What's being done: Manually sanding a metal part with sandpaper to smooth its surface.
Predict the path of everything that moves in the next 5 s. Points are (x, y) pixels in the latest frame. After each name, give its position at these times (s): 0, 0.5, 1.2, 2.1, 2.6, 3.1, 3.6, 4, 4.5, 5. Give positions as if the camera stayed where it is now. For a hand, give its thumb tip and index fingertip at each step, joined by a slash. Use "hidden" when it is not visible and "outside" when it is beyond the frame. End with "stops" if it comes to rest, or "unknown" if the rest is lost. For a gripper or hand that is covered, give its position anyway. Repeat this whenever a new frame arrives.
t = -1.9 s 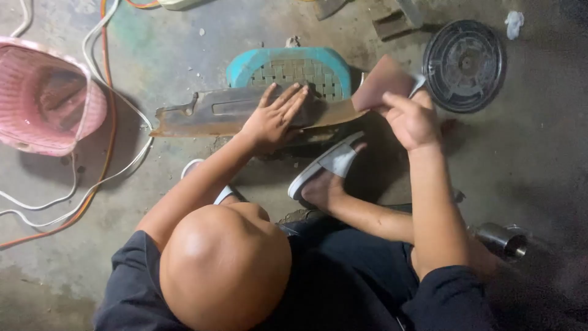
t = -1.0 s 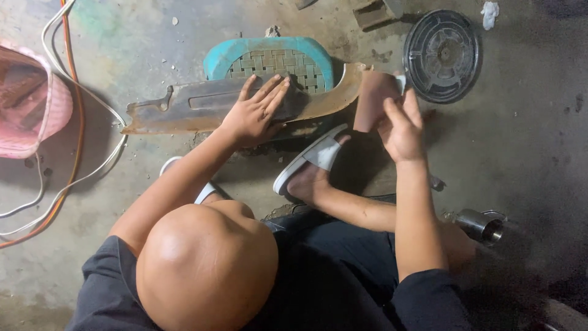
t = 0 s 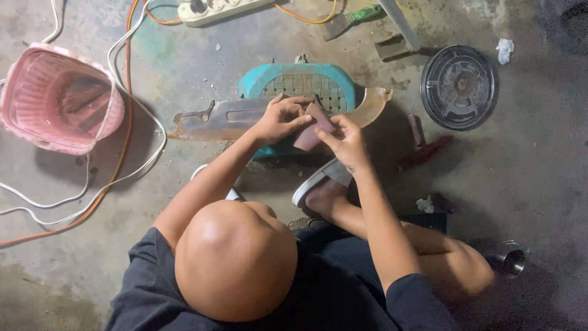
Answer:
reddish-brown sandpaper: (313, 127) (310, 128) (308, 121) (314, 116) (312, 140) (319, 141) (313, 136) (310, 139) (311, 147) (313, 145)
left hand: (311, 118)/(302, 124) (308, 118)/(297, 124) (302, 110)/(293, 118) (301, 107)/(295, 114) (309, 121)/(303, 122) (312, 126)/(303, 125) (309, 121)/(306, 126) (308, 123)/(317, 109) (312, 129)/(304, 129) (308, 139)/(300, 137)
right hand: (316, 128)/(326, 120) (306, 135)/(310, 138) (299, 144)/(300, 149) (321, 126)/(337, 127) (320, 145)/(327, 136) (331, 146)/(335, 136) (324, 146)/(328, 138) (323, 149)/(326, 141) (316, 142)/(316, 133) (311, 143)/(314, 136)

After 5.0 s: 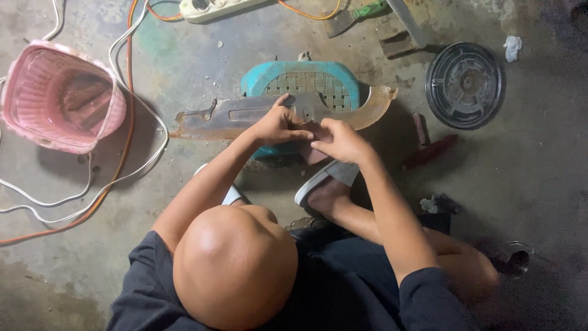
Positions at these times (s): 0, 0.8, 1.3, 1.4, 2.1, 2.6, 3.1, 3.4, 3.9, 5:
reddish-brown sandpaper: (315, 145) (370, 124) (377, 125) (376, 124) (386, 111) (375, 113) (353, 120) (360, 116) (338, 120) (390, 109)
left hand: (311, 140)/(302, 138) (316, 144)/(314, 124) (314, 143)/(313, 126) (315, 142)/(315, 125) (312, 141)/(316, 124) (315, 142)/(312, 125) (314, 143)/(306, 119) (314, 144)/(303, 112) (311, 145)/(305, 101) (314, 143)/(304, 97)
right hand: (314, 144)/(316, 136) (375, 123)/(367, 119) (373, 142)/(363, 128) (375, 139)/(364, 125) (373, 120)/(363, 112) (357, 129)/(349, 118) (334, 134)/(326, 127) (340, 127)/(332, 120) (330, 137)/(322, 133) (364, 125)/(361, 117)

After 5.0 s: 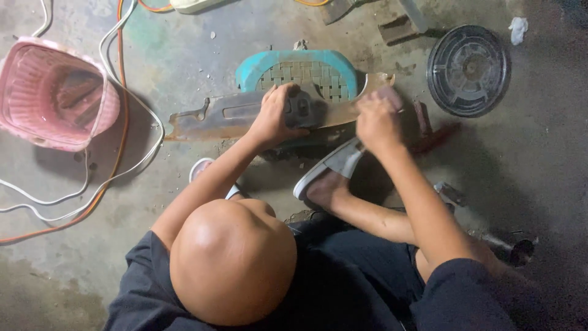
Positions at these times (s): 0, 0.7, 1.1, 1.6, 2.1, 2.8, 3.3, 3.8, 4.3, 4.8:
reddish-brown sandpaper: (388, 97) (369, 109) (373, 101) (376, 92) (377, 94) (379, 79) (367, 87) (359, 83) (362, 74) (362, 82)
right hand: (361, 115)/(358, 106) (343, 126)/(346, 101) (352, 117)/(353, 95) (353, 101)/(356, 81) (354, 100)/(357, 83) (359, 80)/(363, 66) (351, 87)/(352, 82) (346, 94)/(346, 82) (356, 87)/(351, 70) (354, 92)/(350, 82)

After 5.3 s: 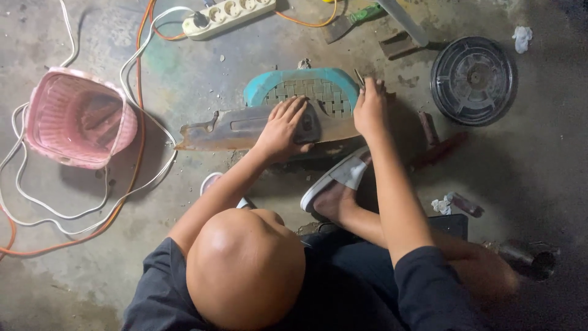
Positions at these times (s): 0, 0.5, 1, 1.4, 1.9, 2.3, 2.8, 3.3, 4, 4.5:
reddish-brown sandpaper: (363, 81) (359, 99) (367, 81) (365, 81) (362, 97) (362, 94) (365, 81) (361, 96) (367, 94) (367, 92)
right hand: (363, 90)/(363, 82) (358, 108)/(358, 100) (366, 90)/(370, 82) (365, 88)/(364, 86) (362, 107)/(365, 99) (360, 104)/(361, 99) (365, 89)/(366, 86) (359, 107)/(359, 102) (363, 104)/(368, 92) (367, 101)/(371, 88)

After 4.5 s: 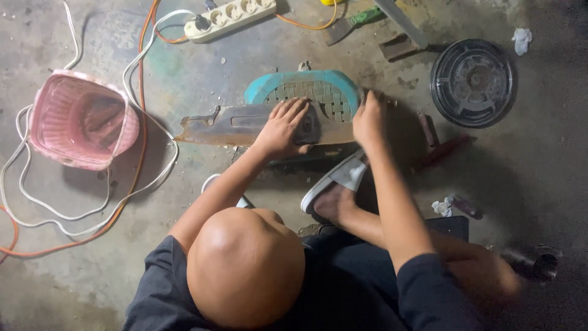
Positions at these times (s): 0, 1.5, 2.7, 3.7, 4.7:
reddish-brown sandpaper: (366, 95) (361, 111) (365, 96) stops
right hand: (366, 104)/(370, 92) (353, 125)/(354, 110) (360, 103)/(368, 92) (361, 105)/(367, 95) (362, 105)/(366, 98)

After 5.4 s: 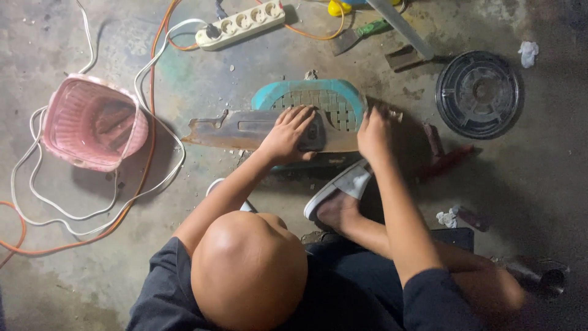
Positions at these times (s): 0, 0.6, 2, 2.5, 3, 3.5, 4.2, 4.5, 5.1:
reddish-brown sandpaper: (369, 108) (370, 105) (371, 109) (371, 108) (368, 108) (368, 117) (372, 114) (358, 121) (372, 108)
right hand: (367, 113)/(369, 109) (368, 112)/(372, 103) (369, 119)/(372, 106) (368, 119)/(373, 105) (364, 119)/(371, 105) (361, 131)/(365, 116) (365, 126)/(366, 116) (359, 135)/(359, 120) (369, 119)/(370, 108)

